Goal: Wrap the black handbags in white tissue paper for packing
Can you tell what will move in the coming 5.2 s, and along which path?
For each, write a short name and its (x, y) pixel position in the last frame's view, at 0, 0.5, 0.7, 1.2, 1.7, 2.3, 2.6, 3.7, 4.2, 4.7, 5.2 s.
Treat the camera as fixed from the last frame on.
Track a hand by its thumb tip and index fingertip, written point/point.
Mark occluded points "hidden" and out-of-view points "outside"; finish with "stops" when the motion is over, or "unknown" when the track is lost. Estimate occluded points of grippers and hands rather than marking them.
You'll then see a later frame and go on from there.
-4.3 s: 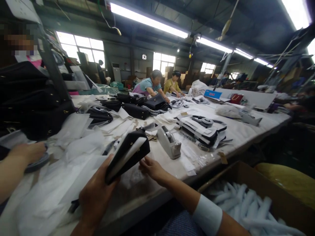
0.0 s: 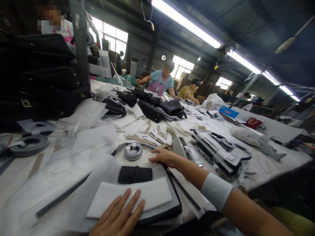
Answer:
white tissue paper strip: (157, 168) (157, 165) (152, 168) (166, 184) (169, 205) (177, 214) (178, 213) (168, 205) (168, 227) outside outside
left hand: (127, 217)/(144, 203) (128, 219)/(143, 202) (127, 219)/(144, 202) (127, 218)/(144, 203) (135, 227)/(146, 206) (154, 215)/(165, 197) (154, 221)/(166, 203) (151, 221)/(164, 200) (150, 221)/(164, 201) (150, 217)/(166, 204) (151, 218)/(167, 200)
right hand: (148, 159)/(150, 155) (157, 160)/(157, 160) (158, 166)/(158, 165) (164, 195)/(155, 189) (167, 217)/(158, 207) (169, 222)/(160, 216) (187, 232)/(172, 210) (184, 224)/outside outside outside outside/(188, 227)

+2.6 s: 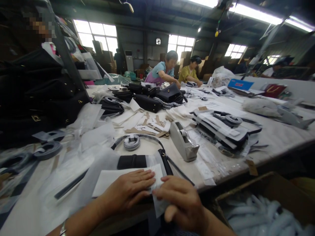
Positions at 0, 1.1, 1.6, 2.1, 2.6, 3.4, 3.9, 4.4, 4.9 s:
white tissue paper strip: (157, 187) (158, 184) (158, 198) (161, 207) (163, 208) (162, 206) (157, 201) (159, 208) (163, 214)
left hand: (146, 196)/(157, 181) (145, 196)/(156, 179) (145, 196)/(156, 180) (145, 193)/(157, 183) (145, 194)/(157, 179) (144, 193)/(155, 175) (144, 192)/(154, 175) (145, 191)/(156, 180) (150, 195)/(156, 177)
right hand: (161, 201)/(152, 185) (175, 197)/(175, 209) outside outside (181, 212)/(178, 199) (168, 200)/(158, 198) (165, 215)/(154, 208) (157, 194)/(155, 185) (153, 182)/(151, 180)

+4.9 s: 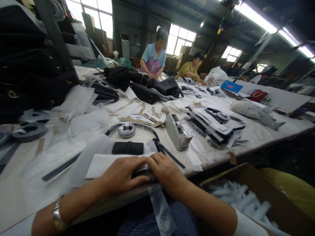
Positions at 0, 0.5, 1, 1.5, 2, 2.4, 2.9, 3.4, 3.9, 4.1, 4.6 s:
white tissue paper strip: (157, 193) (157, 192) (157, 191) (157, 190) (155, 188) (154, 193) (151, 164) (149, 159) (150, 161) (151, 161) (152, 160)
left hand: (146, 178)/(152, 162) (140, 171)/(148, 161) (142, 170)/(149, 162) (143, 177)/(150, 173) (144, 182)/(150, 173) (142, 179)/(150, 173) (143, 177)/(149, 174) (140, 176)/(149, 166) (136, 183)/(150, 172) (135, 188)/(151, 172) (135, 187)/(155, 168)
right hand: (149, 166)/(147, 165) (154, 171)/(150, 164) (155, 171)/(151, 168) (157, 176)/(152, 173) (164, 199)/(156, 196) (163, 213)/(155, 208) (157, 166)/(150, 168) (149, 165)/(150, 163) (148, 161)/(151, 159) (149, 157)/(151, 154) (179, 132)/(179, 129)

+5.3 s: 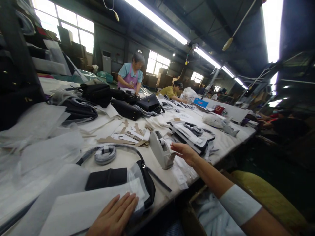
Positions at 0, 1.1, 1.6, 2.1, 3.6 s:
white tissue paper strip: (138, 186) hidden (137, 188) (138, 193) (136, 185)
piece of clear tape: (171, 149) (176, 160) (163, 190) (132, 191) hidden
right hand: (172, 143)/(171, 146) (175, 158)/(177, 163) (164, 191)/(162, 195) (131, 193)/(134, 190) (128, 166)/(130, 159)

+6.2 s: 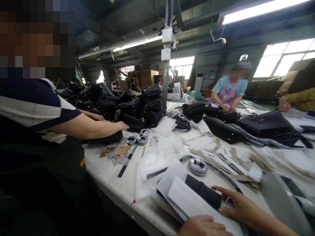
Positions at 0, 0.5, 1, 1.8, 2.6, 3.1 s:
black handbag with white padding: (199, 203) (199, 207) (211, 206) (211, 204) (213, 202) (211, 201)
white tissue paper strip: hidden (235, 222) (251, 217) (257, 221) (259, 222) (253, 215)
left hand: outside outside (188, 226)/(204, 202) (183, 205)/(198, 199) (180, 206)/(200, 206) (177, 205)/(199, 202)
right hand: (222, 205)/(211, 187) outside/(226, 222) outside/(246, 228) (212, 227)/(206, 202) (215, 224)/(203, 205) outside/(226, 214)

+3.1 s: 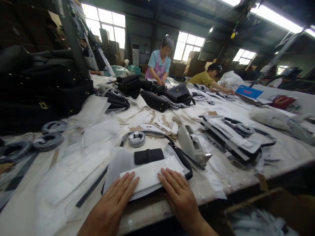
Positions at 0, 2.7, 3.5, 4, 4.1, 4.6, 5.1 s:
black handbag with white padding: (148, 172) (150, 176) (152, 177) (152, 175) (151, 173) (152, 175) (150, 177)
white tissue paper strip: hidden (211, 214) (168, 221) (170, 219) (170, 218) (175, 217) (170, 215)
left hand: (115, 201)/(137, 182) (127, 211)/(149, 195) (138, 205)/(149, 189) (128, 201)/(145, 189) (126, 199)/(145, 189) (139, 217)/(142, 193) (139, 215)/(142, 192)
right hand: (165, 189)/(159, 176) (209, 187)/(205, 183) (158, 233)/(154, 207) (154, 226)/(144, 217) (152, 221)/(145, 206) (152, 220)/(148, 205) (164, 221)/(152, 214)

